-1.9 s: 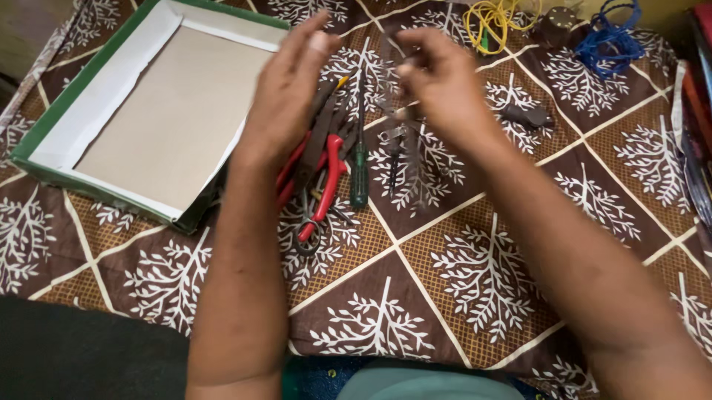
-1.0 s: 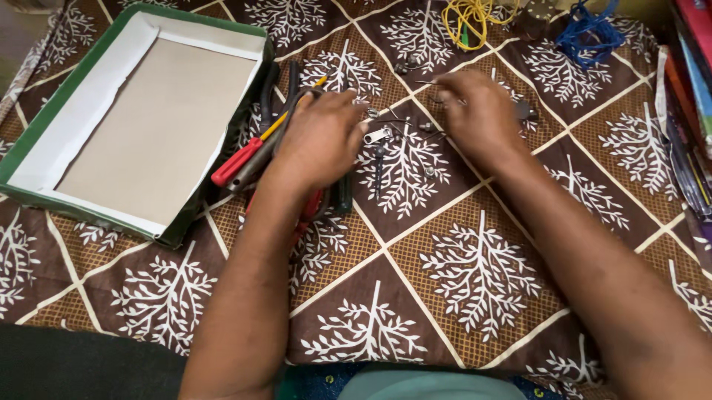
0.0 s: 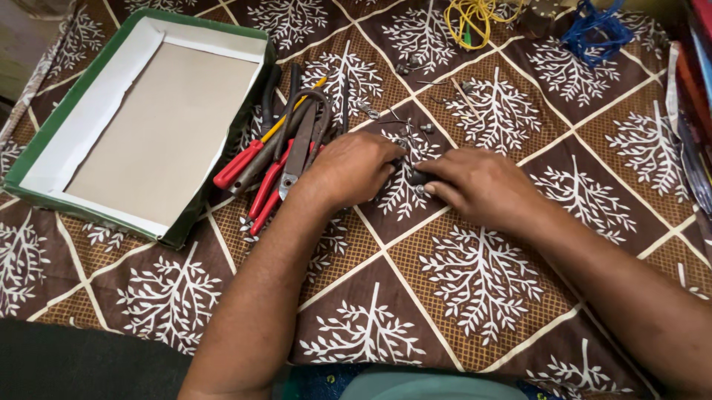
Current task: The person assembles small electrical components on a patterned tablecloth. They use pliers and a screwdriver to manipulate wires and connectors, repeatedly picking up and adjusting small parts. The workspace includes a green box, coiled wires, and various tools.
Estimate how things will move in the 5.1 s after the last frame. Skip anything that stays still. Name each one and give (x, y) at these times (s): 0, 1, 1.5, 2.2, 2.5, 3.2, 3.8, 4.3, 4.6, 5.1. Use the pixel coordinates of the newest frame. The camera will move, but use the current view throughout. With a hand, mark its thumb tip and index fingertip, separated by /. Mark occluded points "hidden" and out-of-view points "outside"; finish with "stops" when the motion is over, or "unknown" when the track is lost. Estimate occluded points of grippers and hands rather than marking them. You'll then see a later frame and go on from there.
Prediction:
thin wooden stick: (465, 99) (465, 99) (465, 99) (465, 99) (465, 99) hidden hidden hidden hidden (423, 146)
bunch of small metal fittings: (426, 129) (403, 133) (408, 144) (420, 153) (426, 157) stops
left hand: (386, 168)/(401, 154) (375, 155)/(382, 145) (375, 147)/(376, 146) (349, 156)/(353, 150) (365, 161)/(371, 145) (378, 168)/(394, 148) (384, 168)/(396, 161) (381, 170)/(397, 160) (382, 170)/(397, 160) (413, 151)/(409, 143)
right hand: (432, 186)/(423, 166) (412, 121)/(397, 116) (407, 126)/(393, 110) (393, 173)/(376, 160) (424, 136)/(411, 124) (438, 139)/(419, 132) (441, 98)/(424, 89) (446, 143)/(436, 137) (450, 146)/(450, 141) (436, 154)/(432, 151)

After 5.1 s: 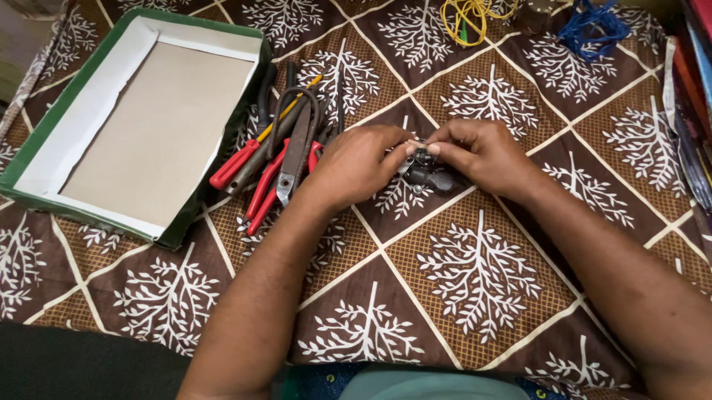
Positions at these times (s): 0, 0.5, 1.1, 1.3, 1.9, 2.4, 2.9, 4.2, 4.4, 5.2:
dark metal hammer head: (431, 178) (431, 178) (431, 178) (431, 178) (431, 178) (431, 178) (431, 185) (431, 192) stops
thin wooden stick: (421, 143) (416, 132) (407, 108) (401, 120) hidden hidden hidden hidden hidden hidden
bunch of small metal fittings: (423, 160) (423, 160) (423, 160) (423, 160) (423, 160) (421, 153) (414, 167) (433, 180) (428, 180) (423, 189)
left hand: (410, 148)/(406, 141) (390, 128)/(379, 129) (384, 127)/(372, 129) (385, 130)/(376, 131) (399, 162)/(381, 151) (395, 170)/(387, 159) (391, 181)/(398, 170) (384, 160)/(392, 157) (383, 158)/(391, 154) (391, 158)/(389, 153)
right hand: (434, 151)/(430, 148) (441, 140)/(434, 137) (442, 118)/(443, 121) (432, 121)/(429, 120) (409, 109)/(402, 99) (432, 142)/(422, 122) (434, 172)/(421, 159) (441, 165)/(431, 163) (435, 170)/(428, 164) (416, 171)/(421, 160)

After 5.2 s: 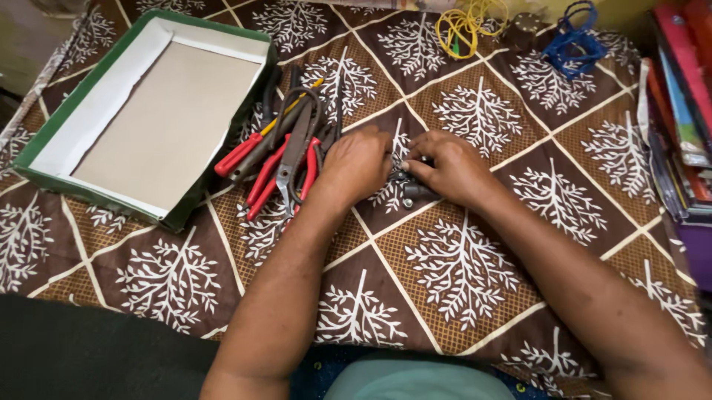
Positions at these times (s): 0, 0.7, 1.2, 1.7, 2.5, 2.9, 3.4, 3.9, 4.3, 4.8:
left hand: (384, 157)/(383, 153) (384, 156)/(383, 153) (384, 154)/(384, 154) (385, 154)/(382, 150) (403, 124)/(409, 126) (392, 112)/(393, 105) (410, 126)/(409, 124) (417, 135)/(411, 134) (416, 135)/(410, 128) (407, 126)/(409, 127)
right hand: (406, 170)/(412, 161) (407, 167)/(408, 155) (410, 166)/(416, 158) (411, 165)/(409, 148) (415, 131)/(420, 116) (427, 118)/(425, 107) (430, 113)/(431, 105) (425, 118)/(425, 110) (423, 119)/(423, 107) (414, 130)/(416, 123)

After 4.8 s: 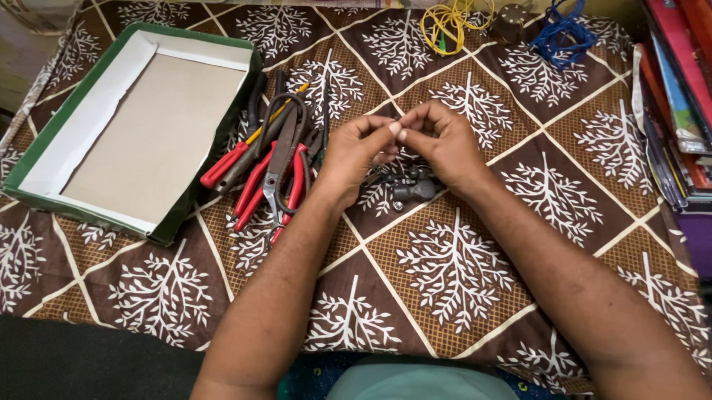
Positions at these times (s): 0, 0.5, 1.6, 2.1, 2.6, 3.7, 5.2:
short dark wire piece: (398, 128) (396, 119) (396, 75) (396, 78) (395, 80) (389, 78) hidden
left hand: (393, 127)/(396, 128) (387, 107)/(390, 110) (393, 69)/(396, 62) (391, 74)/(393, 68) (388, 71)/(390, 65) (370, 45)/(380, 56) (407, 142)/(408, 137)
right hand: (400, 132)/(402, 124) (401, 130)/(401, 122) (401, 77)/(403, 74) (401, 79)/(399, 74) (404, 82)/(400, 71) (403, 77)/(402, 56) (417, 158)/(415, 147)

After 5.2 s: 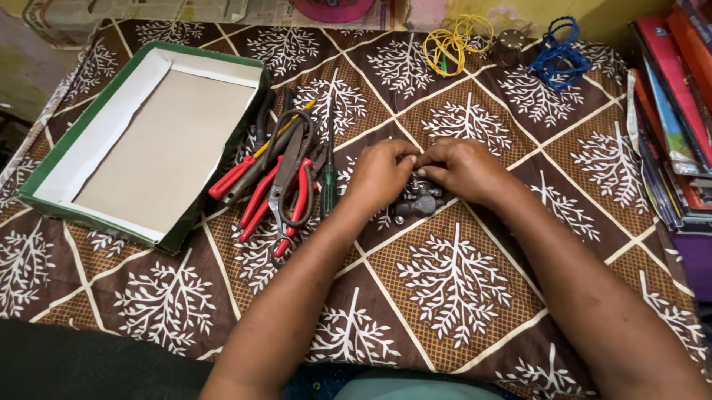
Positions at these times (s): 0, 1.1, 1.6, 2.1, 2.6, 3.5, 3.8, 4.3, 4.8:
short thin wire piece: hidden hidden hidden (418, 162) (420, 149) (419, 133) (414, 134) (419, 139) (414, 135)
left hand: (412, 158)/(413, 153) (414, 176)/(418, 164) (413, 178)/(415, 166) (414, 175)/(415, 164) (417, 157)/(416, 154) (399, 142)/(397, 136) (396, 136)/(393, 131) (408, 149)/(407, 145) (415, 142)/(415, 143)
right hand: (422, 174)/(420, 163) (435, 173)/(432, 162) (433, 178)/(429, 162) (437, 174)/(427, 156) (424, 158)/(419, 139) (440, 124)/(441, 119) (429, 137)/(427, 131) (432, 129)/(427, 124) (425, 129)/(423, 125)

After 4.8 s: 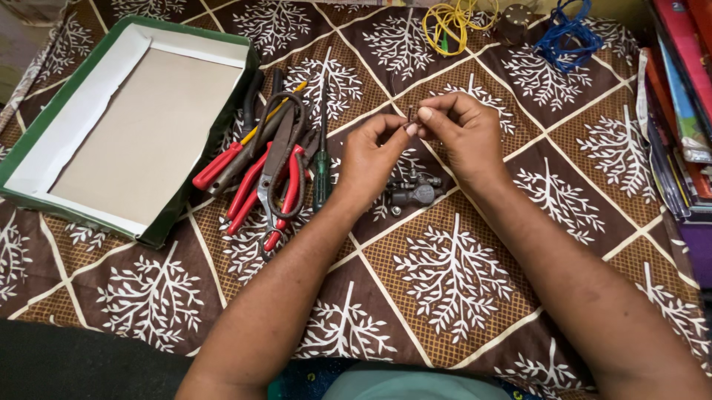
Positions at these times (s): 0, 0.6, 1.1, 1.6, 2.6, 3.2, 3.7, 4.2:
short thin wire piece: (412, 119) (407, 118) (404, 114) (401, 116) (413, 102) (416, 87) (419, 80) (420, 76)
left hand: (412, 128)/(413, 128) (405, 121)/(408, 125) (404, 124)/(404, 120) (401, 125)/(404, 119) (411, 109)/(410, 101) (410, 87)/(407, 87) (413, 81)/(411, 80) (411, 81)/(412, 81)
right hand: (423, 113)/(421, 108) (412, 125)/(410, 122) (414, 128)/(410, 110) (410, 130)/(406, 113) (419, 116)/(419, 96) (420, 94)/(423, 82) (423, 87)/(427, 75) (425, 85)/(425, 74)

